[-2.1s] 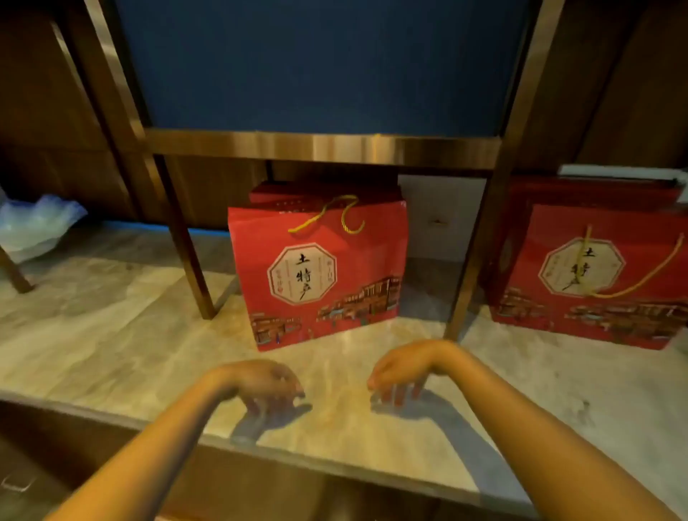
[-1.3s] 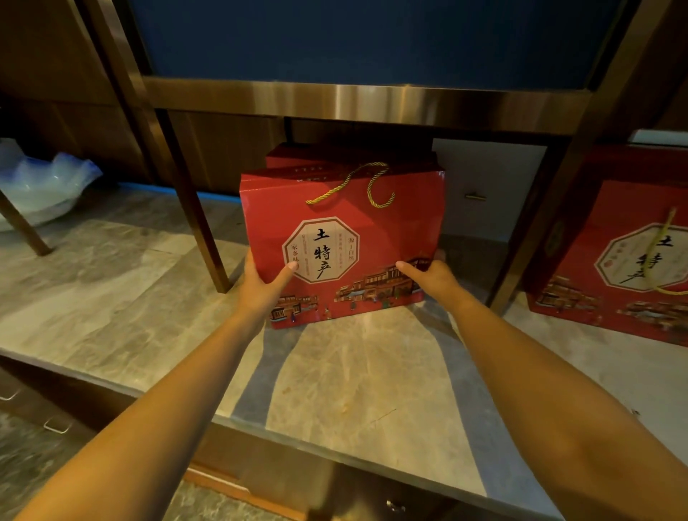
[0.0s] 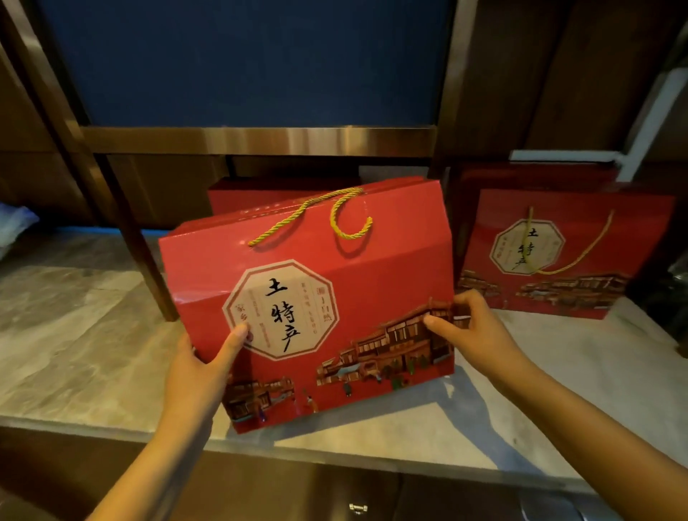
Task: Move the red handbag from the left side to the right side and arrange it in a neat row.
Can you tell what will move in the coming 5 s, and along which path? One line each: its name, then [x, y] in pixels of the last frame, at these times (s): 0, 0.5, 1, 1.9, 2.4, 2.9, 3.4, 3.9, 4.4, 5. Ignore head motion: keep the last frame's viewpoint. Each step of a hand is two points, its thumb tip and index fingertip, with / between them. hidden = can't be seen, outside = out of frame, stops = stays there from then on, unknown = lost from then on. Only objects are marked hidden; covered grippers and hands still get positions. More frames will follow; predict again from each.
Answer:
red gift box with gold rope handle: [317, 306] [384, 338] [564, 327] [549, 296] [551, 293] [553, 295] [533, 300] [535, 307] stops
red gift box with gold rope handle: [559, 250] [559, 250] [559, 250] [559, 250] [559, 250] [559, 250] [559, 250] [559, 250] [509, 220] [522, 219]
left hand: [241, 326]/[229, 308] [325, 384]/[273, 354] [505, 350]/[449, 320] [504, 293]/[464, 276] [511, 290]/[467, 271] [520, 293]/[475, 271] [511, 300]/[476, 275] [434, 222]/[425, 221] [488, 183]/[484, 192] [480, 193]/[478, 199]
right hand: [423, 313]/[439, 298] [508, 348]/[516, 308] outside [639, 326]/[647, 315] [633, 320]/[639, 313] [641, 317]/[656, 305] [641, 326]/[656, 305] outside [652, 186]/[646, 199] [652, 192]/[652, 211]

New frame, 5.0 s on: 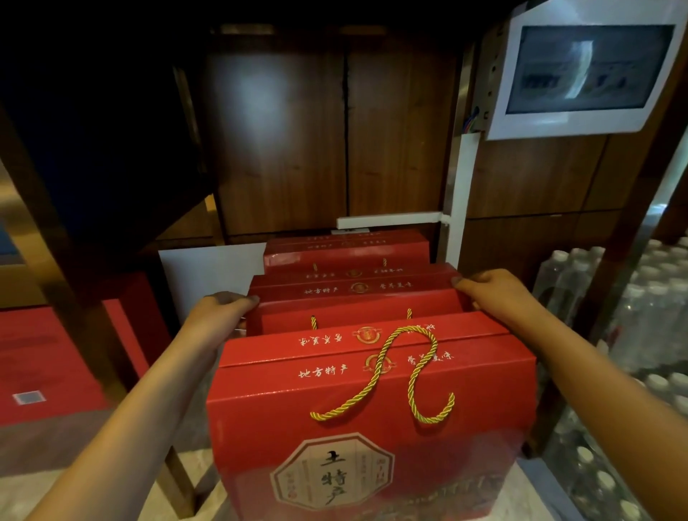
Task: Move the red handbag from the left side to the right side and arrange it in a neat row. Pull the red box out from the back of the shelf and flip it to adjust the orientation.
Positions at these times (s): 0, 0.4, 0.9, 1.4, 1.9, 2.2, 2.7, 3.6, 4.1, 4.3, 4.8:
red gift box with gold rope handle: [346, 252] [346, 252] [346, 252] [346, 255] [352, 258] [351, 258] [350, 257] [273, 302] stops
left hand: [258, 296]/[259, 302] [254, 290]/[256, 304] [246, 252]/[246, 269] [275, 251]/[271, 265] [277, 258]/[271, 270] [277, 260]/[271, 272] [275, 264]/[271, 272] [235, 402]/[241, 362] [171, 460]/[190, 432] [40, 511]/[66, 487] outside
right hand: [450, 275]/[455, 299] [452, 272]/[459, 288] [453, 251]/[463, 264] [421, 240]/[425, 257] [431, 245]/[434, 259] [430, 244]/[434, 261] [430, 244]/[436, 262] [292, 389]/[294, 341] [155, 466]/[149, 420] outside [95, 421]/[135, 392]

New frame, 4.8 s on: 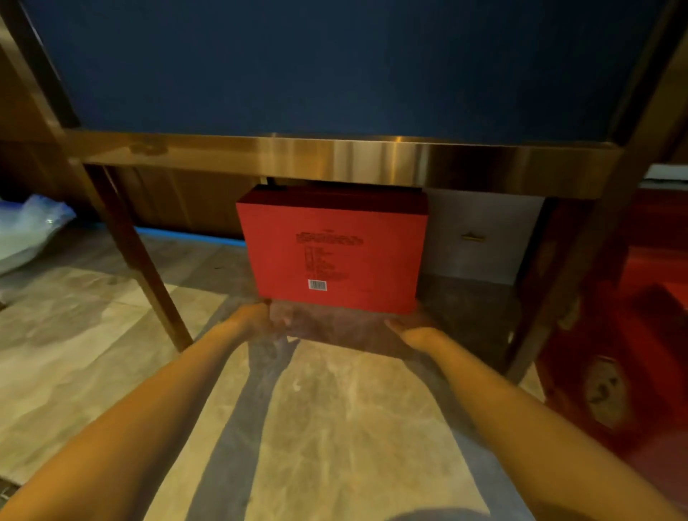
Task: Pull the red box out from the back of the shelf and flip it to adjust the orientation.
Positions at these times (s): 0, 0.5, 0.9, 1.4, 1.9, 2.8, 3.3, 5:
red tea box with black stripe: [333, 250] [331, 249] [324, 256] [311, 297] [290, 351] [277, 360] [272, 485] outside
left hand: [283, 321]/[273, 308] [274, 265]/[268, 260] [268, 269]/[258, 268] [243, 307]/[224, 307] [202, 349]/[206, 349] [300, 336]/[308, 249] [292, 438]/[294, 298] [278, 416]/[230, 362]
right hand: [385, 320]/[403, 304] [389, 279]/[401, 276] [395, 282]/[405, 285] [397, 325]/[406, 329] [393, 380]/[397, 375] [358, 337]/[378, 251] [384, 444]/[386, 301] outside/[306, 514]

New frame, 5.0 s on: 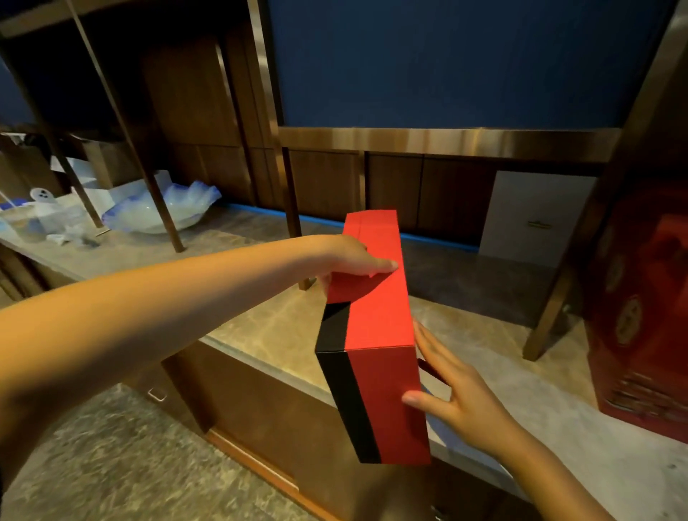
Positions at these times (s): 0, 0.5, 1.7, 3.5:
red tea box with black stripe: [374, 333] [412, 310] [410, 299] [408, 266]
left hand: [399, 266]/[363, 256] [406, 279]/[400, 256] [359, 228]/[341, 229] [347, 237]/[355, 233]
right hand: [396, 391]/[410, 313] [462, 341]/[456, 314] [450, 274]/[481, 243] [504, 228]/[518, 242]

